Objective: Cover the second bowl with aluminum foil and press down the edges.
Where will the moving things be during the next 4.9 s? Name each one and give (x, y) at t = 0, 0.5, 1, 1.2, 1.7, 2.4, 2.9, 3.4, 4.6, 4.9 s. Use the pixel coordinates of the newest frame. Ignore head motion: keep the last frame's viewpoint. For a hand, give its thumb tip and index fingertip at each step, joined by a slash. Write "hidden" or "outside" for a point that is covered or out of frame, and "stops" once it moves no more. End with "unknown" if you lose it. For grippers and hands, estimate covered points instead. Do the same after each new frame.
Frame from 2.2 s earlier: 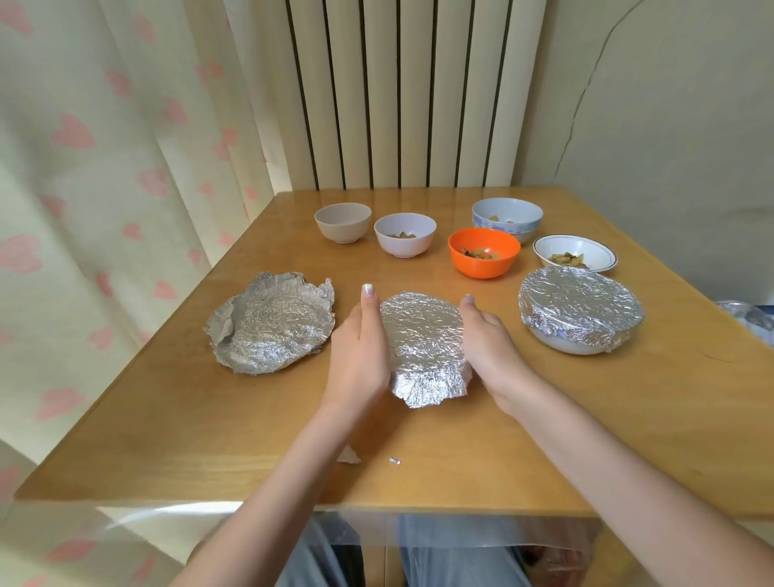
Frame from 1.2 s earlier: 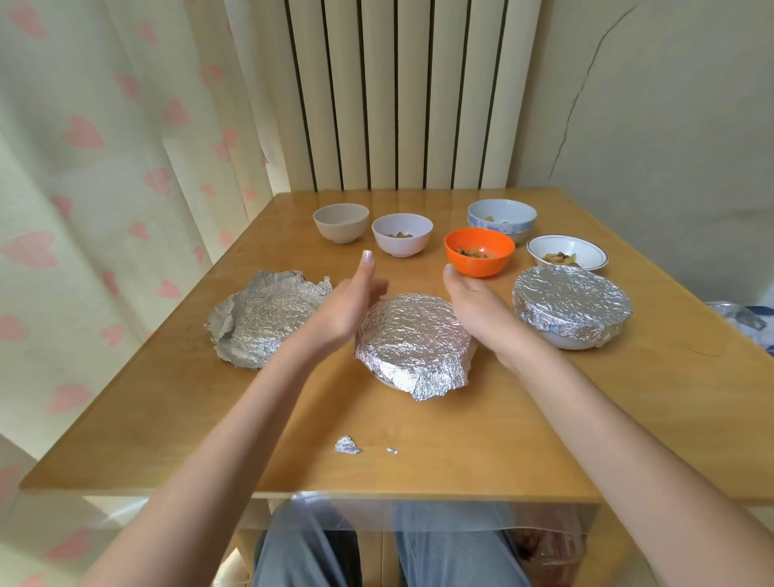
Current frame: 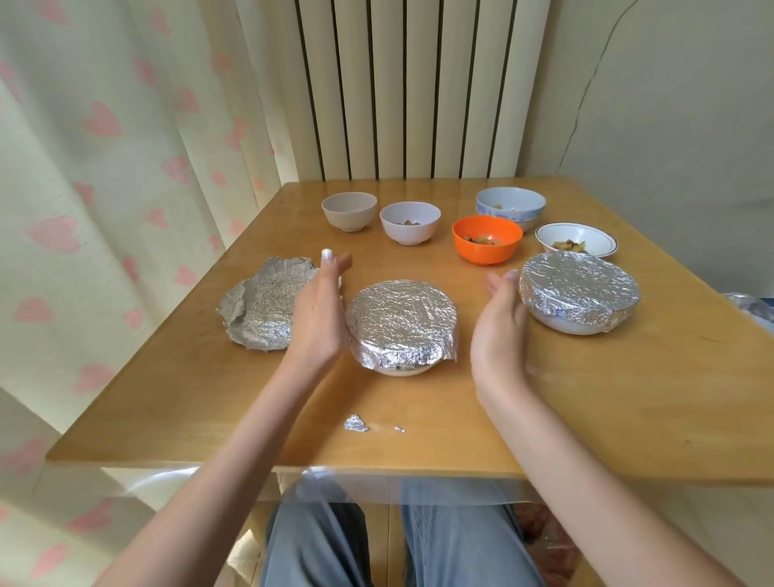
white bowl covered with aluminum foil: (402, 324) (402, 326) (398, 330) (392, 330) (398, 333) (389, 328) (403, 325) (394, 329) (394, 329) (387, 332)
left hand: (325, 244)/(355, 248) (352, 248)/(382, 272) (344, 251)/(370, 269) (389, 259)/(407, 261) (397, 267)/(413, 283) (368, 247)/(403, 268) (347, 257)/(385, 284) (321, 243)/(355, 256) (313, 262)/(354, 272) (344, 255)/(396, 283)
right hand: (511, 272)/(485, 270) (460, 280)/(430, 282) (466, 266)/(468, 262) (448, 285)/(463, 275) (454, 283)/(418, 301) (450, 304)/(452, 291) (452, 271)/(411, 285) (487, 261)/(454, 275) (464, 253)/(427, 274) (448, 289)/(427, 284)

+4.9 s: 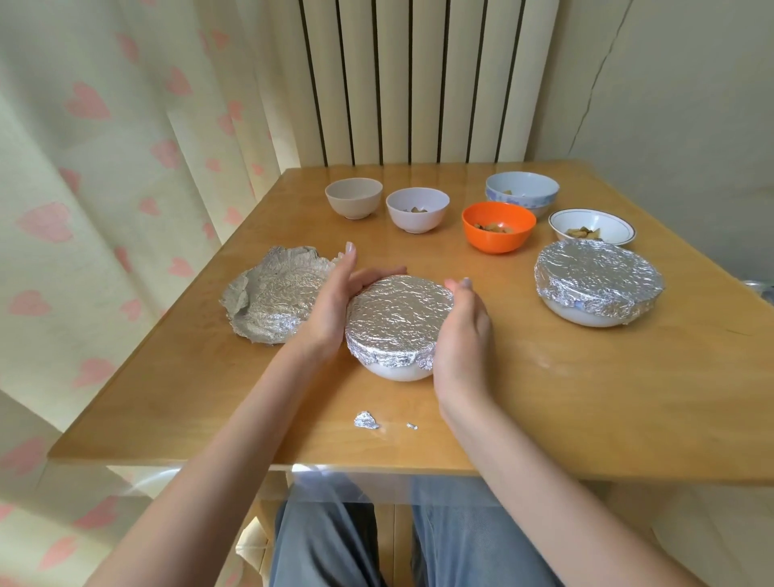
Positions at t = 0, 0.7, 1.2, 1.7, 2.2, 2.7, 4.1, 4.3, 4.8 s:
white bowl covered with aluminum foil: (398, 326) (407, 328) (409, 327) (410, 330) (409, 331) (413, 313) (416, 311) (414, 312) (396, 312)
left hand: (351, 245)/(406, 274) (332, 267)/(386, 293) (343, 262)/(393, 283) (404, 315)/(409, 231) (415, 375)/(468, 298) (509, 306)/(430, 260) (428, 367)/(486, 311) (427, 364)/(477, 308) (471, 339)/(459, 243)
right hand: (462, 280)/(439, 275) (462, 255)/(421, 279) (448, 245)/(402, 287) (505, 274)/(469, 281) (505, 325)/(489, 310) (488, 341)/(501, 315) (444, 337)/(492, 301) (446, 340)/(489, 297) (442, 359)/(472, 330)

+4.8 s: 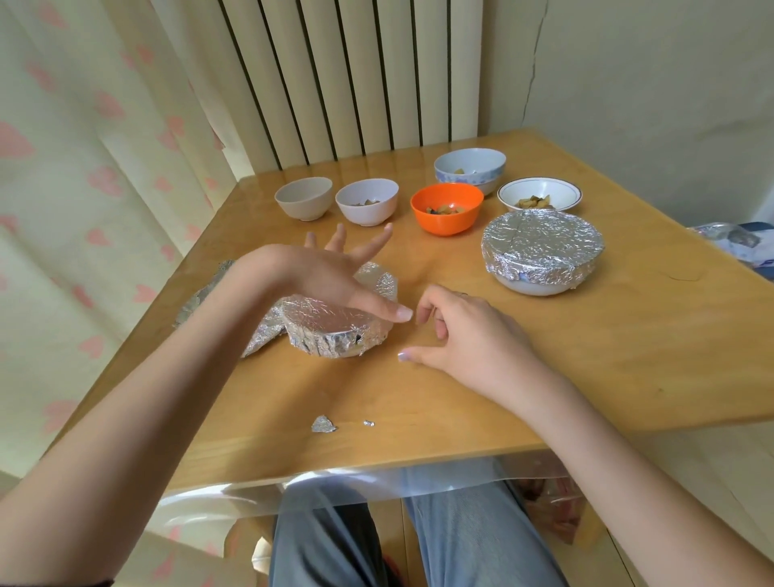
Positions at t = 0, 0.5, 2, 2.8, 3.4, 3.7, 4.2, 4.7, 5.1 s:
white bowl covered with aluminum foil: (340, 311) (344, 310) (343, 311) (327, 306) (325, 311) stops
left hand: (411, 328)/(398, 232) (363, 362)/(404, 297) (362, 361)/(408, 301) (399, 332)/(381, 244) (342, 361)/(373, 265) (324, 373)/(390, 262) (329, 366)/(387, 284) (331, 366)/(387, 290) (336, 363)/(384, 288)
right hand: (392, 351)/(419, 318) (376, 331)/(402, 308) (391, 321)/(407, 291) (402, 330)/(413, 324) (343, 353)/(390, 322) (345, 344)/(386, 313) (360, 331)/(386, 318) (367, 330)/(395, 279) (365, 317)/(396, 280)

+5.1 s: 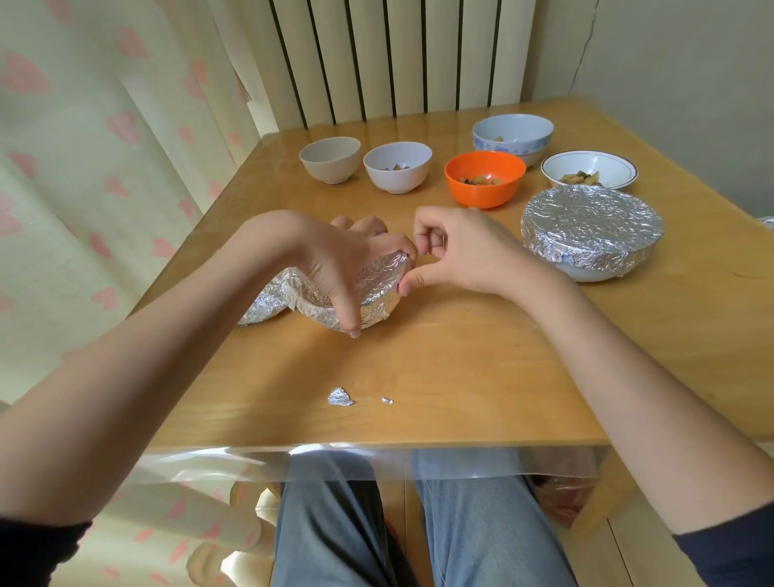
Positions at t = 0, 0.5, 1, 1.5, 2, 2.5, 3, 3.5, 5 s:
white bowl covered with aluminum foil: (347, 283) (343, 289) (341, 290) (340, 289) (330, 282) stops
left hand: (356, 336)/(411, 261) (348, 355)/(419, 272) (360, 350)/(410, 286) (359, 347)/(409, 286) (380, 322)/(389, 254) (333, 342)/(397, 259) (339, 342)/(397, 261) (336, 337)/(398, 263) (329, 343)/(404, 258)
right hand: (391, 291)/(426, 253) (365, 335)/(403, 296) (374, 312)/(404, 299) (382, 312)/(422, 267) (388, 270)/(415, 260) (357, 315)/(392, 291) (375, 310)/(394, 296) (374, 300)/(408, 271) (379, 273)/(393, 253)

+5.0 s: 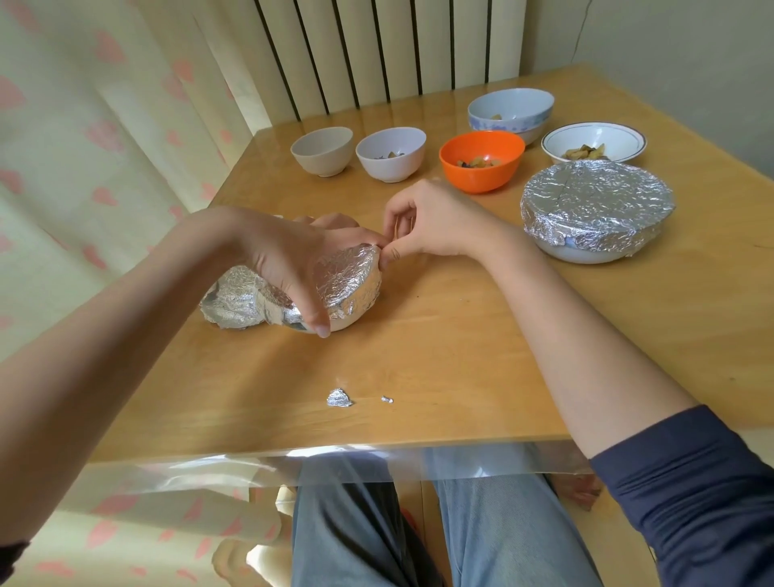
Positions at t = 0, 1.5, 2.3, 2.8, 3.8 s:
left hand: (323, 344)/(397, 250) (332, 332)/(386, 248) (345, 327)/(364, 240) (345, 321)/(395, 207) (322, 349)/(390, 272)
right hand: (374, 268)/(387, 246) (371, 246)/(382, 249) (377, 251)/(354, 265) (409, 282)/(390, 260) (362, 298)/(396, 258)

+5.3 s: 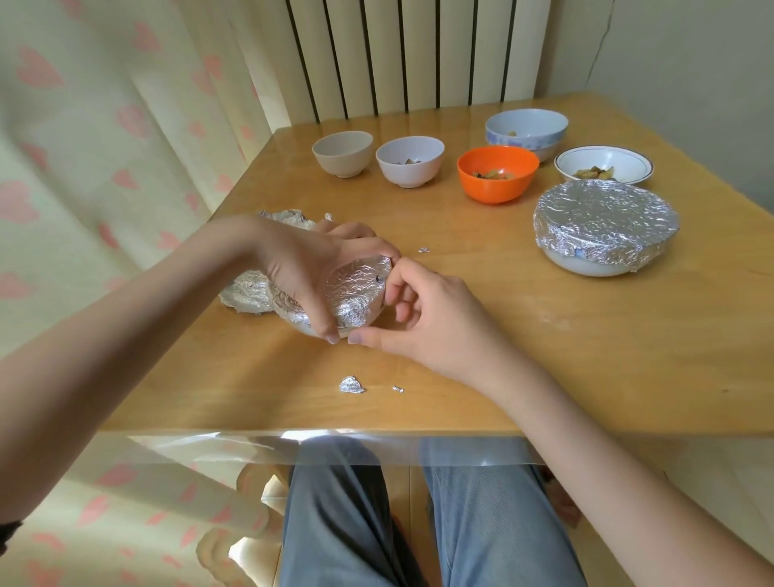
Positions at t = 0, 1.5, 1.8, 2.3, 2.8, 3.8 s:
left hand: (335, 342)/(406, 265) (331, 350)/(409, 266) (324, 357)/(404, 224) (400, 326)/(370, 230) (349, 334)/(407, 227) (357, 333)/(419, 251)
right hand: (349, 336)/(393, 303) (395, 317)/(426, 292) (414, 309)/(406, 287) (401, 342)/(370, 299) (392, 303)/(406, 274) (393, 285)/(418, 253)

